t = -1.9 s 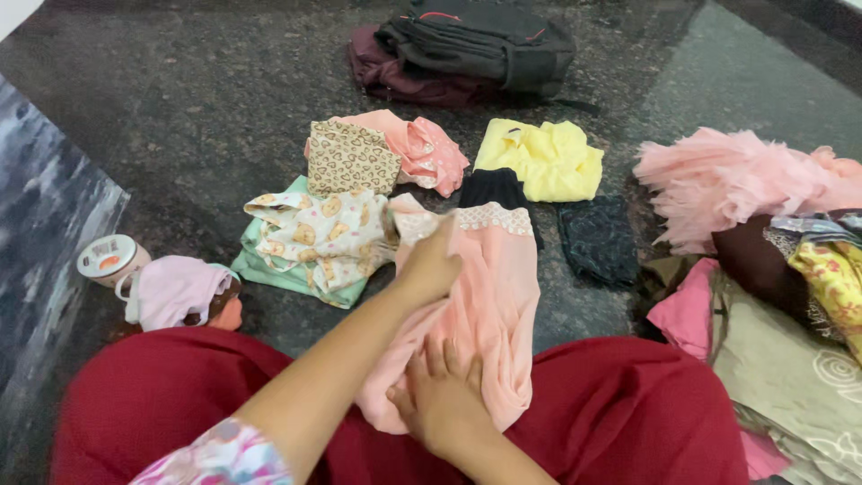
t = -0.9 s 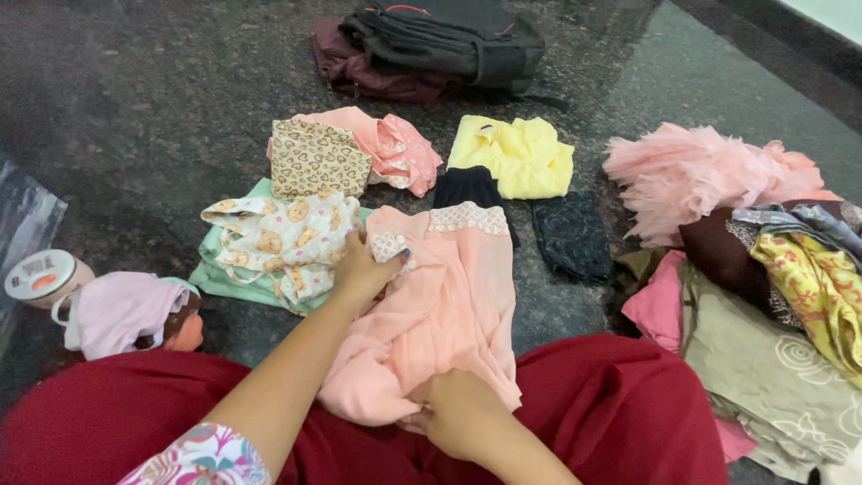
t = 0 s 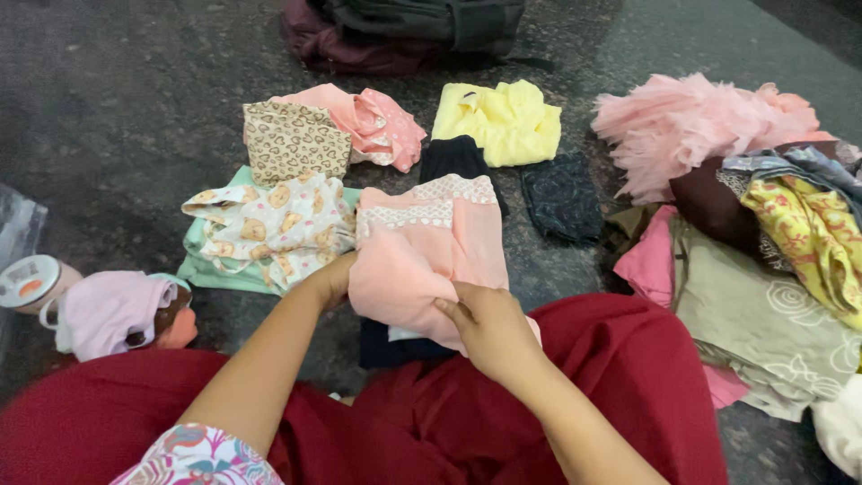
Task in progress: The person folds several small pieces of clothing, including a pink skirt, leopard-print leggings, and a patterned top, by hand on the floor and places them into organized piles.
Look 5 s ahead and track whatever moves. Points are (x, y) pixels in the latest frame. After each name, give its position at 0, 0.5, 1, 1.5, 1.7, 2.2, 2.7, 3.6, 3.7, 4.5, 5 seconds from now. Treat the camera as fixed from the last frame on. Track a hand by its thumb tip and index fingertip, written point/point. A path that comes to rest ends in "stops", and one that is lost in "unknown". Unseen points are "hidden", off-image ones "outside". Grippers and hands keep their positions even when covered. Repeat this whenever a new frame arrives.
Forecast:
peach-pink skirt with patterned waistband: (431, 263) (412, 227) (421, 231) (435, 228) (443, 203) (439, 239) (439, 257) (508, 213) (578, 186) (641, 172) (571, 193)
dark navy patterned garment: (562, 198) (562, 198) (562, 198) (562, 198) (562, 198) (562, 198) (562, 198) hidden hidden (561, 151) (550, 112)
left hand: (375, 242)/(391, 269) (354, 225)/(377, 234) (389, 234)/(392, 229) (377, 236)/(391, 235) (352, 225)/(379, 237) (347, 211)/(413, 224) (386, 224)/(426, 248) (393, 226)/(413, 238) (413, 242)/(427, 245) (591, 196)/(584, 173) (525, 134)/(522, 115)
right hand: (441, 309)/(448, 315) (407, 179)/(408, 168) (444, 255)/(446, 283) (452, 223)/(436, 225) (463, 210)/(462, 199) (493, 229)/(478, 217) (492, 189)/(464, 197) (554, 202)/(534, 213) (616, 197)/(594, 204) (661, 196)/(636, 189) (615, 214)/(591, 214)

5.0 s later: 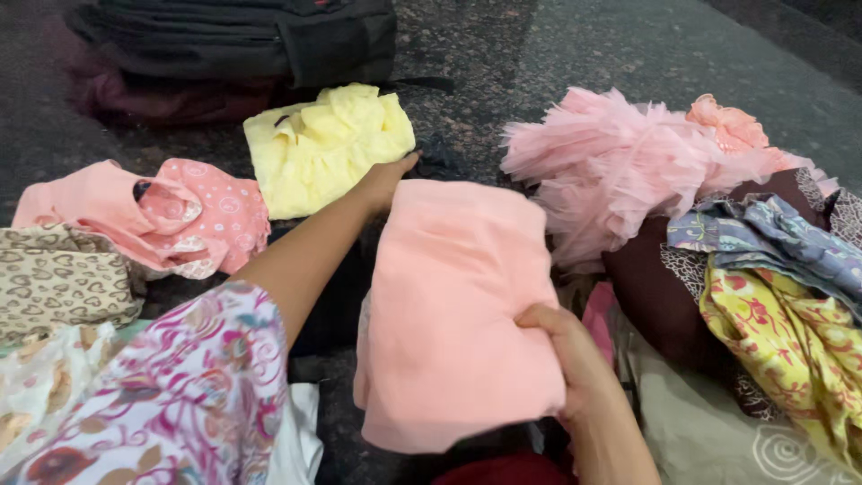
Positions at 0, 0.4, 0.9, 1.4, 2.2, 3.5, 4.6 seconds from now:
peach-pink skirt with patterned waistband: (458, 313) (423, 341) (408, 378) stops
dark navy patterned garment: (438, 162) (398, 191) stops
pink and white patterned strap top: (94, 205) (94, 205) (94, 205) (81, 210) outside outside outside
left hand: (417, 186)/(414, 157) (281, 298)/(291, 274) (168, 408)/(171, 370) (175, 268)/(176, 249) outside outside (55, 411)/(78, 419)
right hand: (533, 316)/(507, 305) (404, 342)/(405, 285) (221, 460)/(231, 427) (228, 433)/(230, 414) (206, 451)/(294, 332) outside (300, 480)/(254, 435)

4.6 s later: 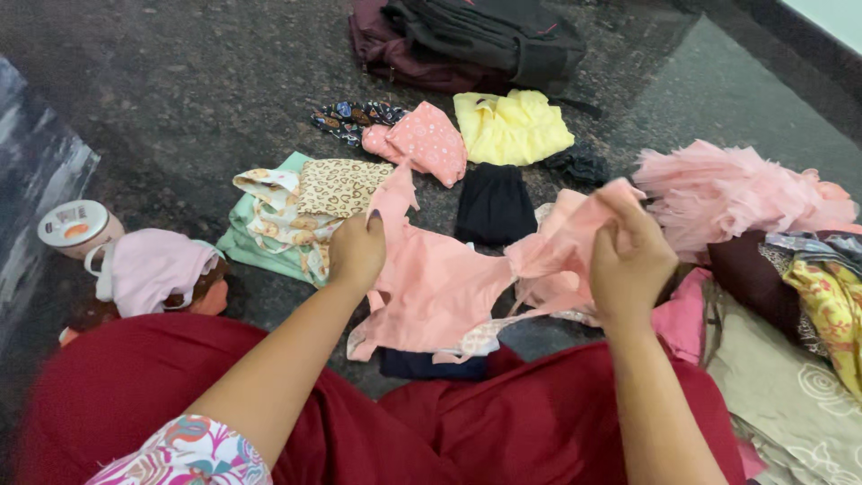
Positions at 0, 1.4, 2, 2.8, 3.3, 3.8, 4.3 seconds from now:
pink and white patterned strap top: (458, 276) (441, 298) (436, 302) (460, 298) (492, 265) (516, 257) (513, 280)
left hand: (377, 215)/(369, 229) (394, 312)/(408, 285) (385, 277)/(358, 262) (386, 283)/(392, 261) (442, 239)/(449, 219) (491, 282)/(506, 257) (485, 307)/(506, 272)
right hand: (613, 225)/(606, 197) (442, 392)/(416, 348) (507, 283)/(532, 274) (551, 257)/(552, 250) (592, 225)/(589, 209) (557, 229)/(579, 188) (595, 219)/(605, 194)

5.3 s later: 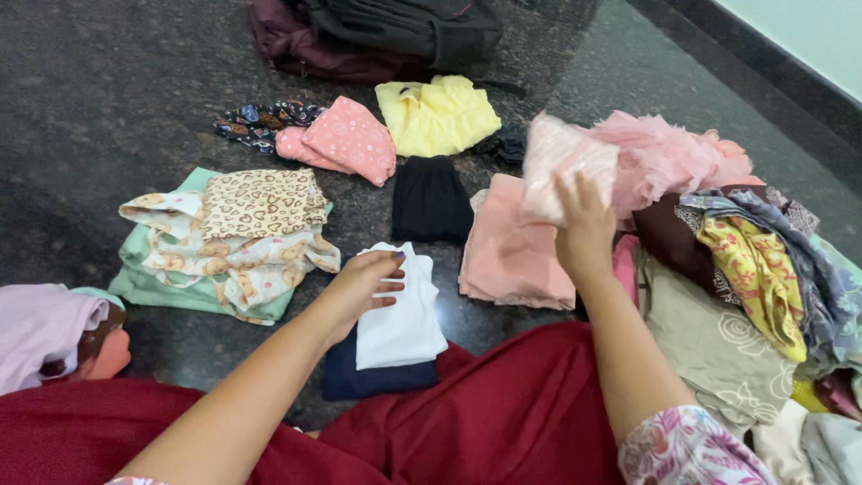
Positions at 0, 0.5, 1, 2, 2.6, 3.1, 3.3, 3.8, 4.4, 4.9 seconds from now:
pink and white patterned strap top: (568, 168) (537, 221) (540, 246) stops
leopard-print leggings: (264, 203) (264, 203) (250, 199) (290, 236) (371, 100) outside outside (392, 59) outside outside
left hand: (399, 256)/(403, 261) (384, 265)/(385, 265) (294, 277)/(293, 234) (260, 93)/(259, 55) outside unknown
right hand: (556, 222)/(556, 184) (501, 247)/(492, 220) (378, 310)/(368, 300) (364, 200)/(394, 142) outside outside outside outside unknown

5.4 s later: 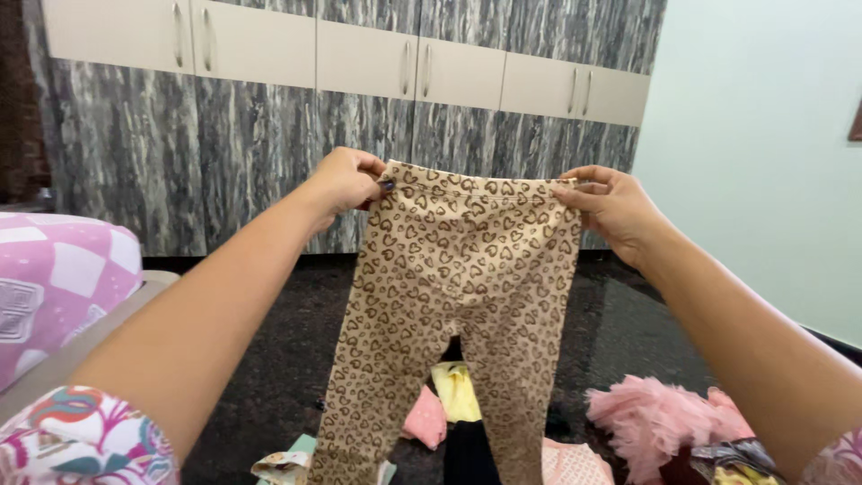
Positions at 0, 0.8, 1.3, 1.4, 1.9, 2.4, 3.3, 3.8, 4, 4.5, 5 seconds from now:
leopard-print leggings: (458, 307) (475, 327) (489, 330) (491, 322) (464, 334) (500, 325) (502, 462) outside outside outside outside
left hand: (387, 191)/(395, 181) (452, 162)/(467, 151) (474, 151)/(487, 160) (477, 152)/(495, 161) (483, 195)/(471, 161) (460, 472)/(475, 436) (332, 454)/(331, 423) outside/(356, 475) outside/(355, 481) (352, 483)/(362, 471) outside
right hand: (556, 190)/(560, 179) (546, 163)/(538, 163) (516, 163)/(500, 170) (528, 154)/(512, 161) (493, 208)/(486, 172) (528, 175)/(520, 174) (643, 421)/(655, 435) (611, 466)/(610, 444) (598, 456)/(599, 443) (609, 448)/(610, 431) (586, 456)/(592, 449)

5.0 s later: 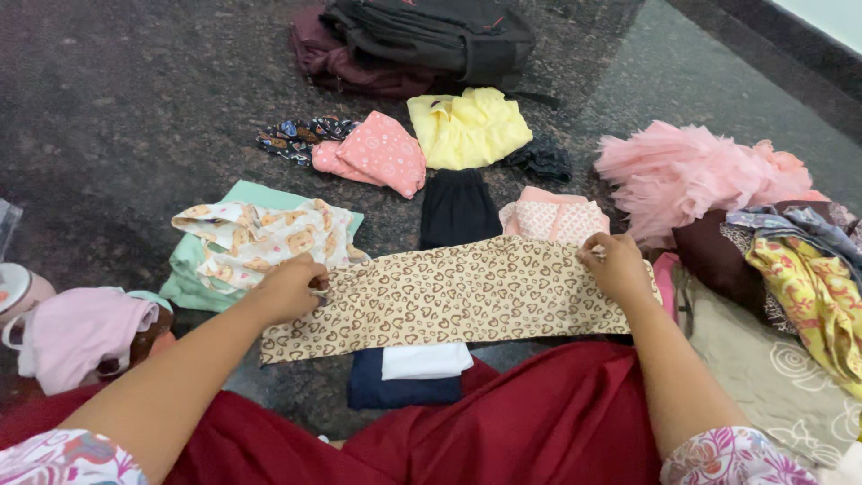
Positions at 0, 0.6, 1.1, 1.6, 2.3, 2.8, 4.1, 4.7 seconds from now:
leopard-print leggings: (455, 294) (456, 287) (451, 285) (440, 263) (451, 272) (504, 270) (439, 271) (452, 254)
left hand: (312, 298)/(319, 287) (299, 289)/(307, 258) (268, 304)/(257, 282) (247, 215)/(256, 213) (282, 229)/(279, 227) (500, 257)/(480, 229) (404, 265)/(410, 253) (374, 247)/(368, 236)
right hand: (577, 255)/(585, 248) (603, 247)/(601, 224) (616, 277)/(619, 284) (640, 249)/(628, 244) (626, 251)/(615, 258) (622, 250)/(611, 255) (507, 261)/(507, 274) (500, 241)/(487, 237)

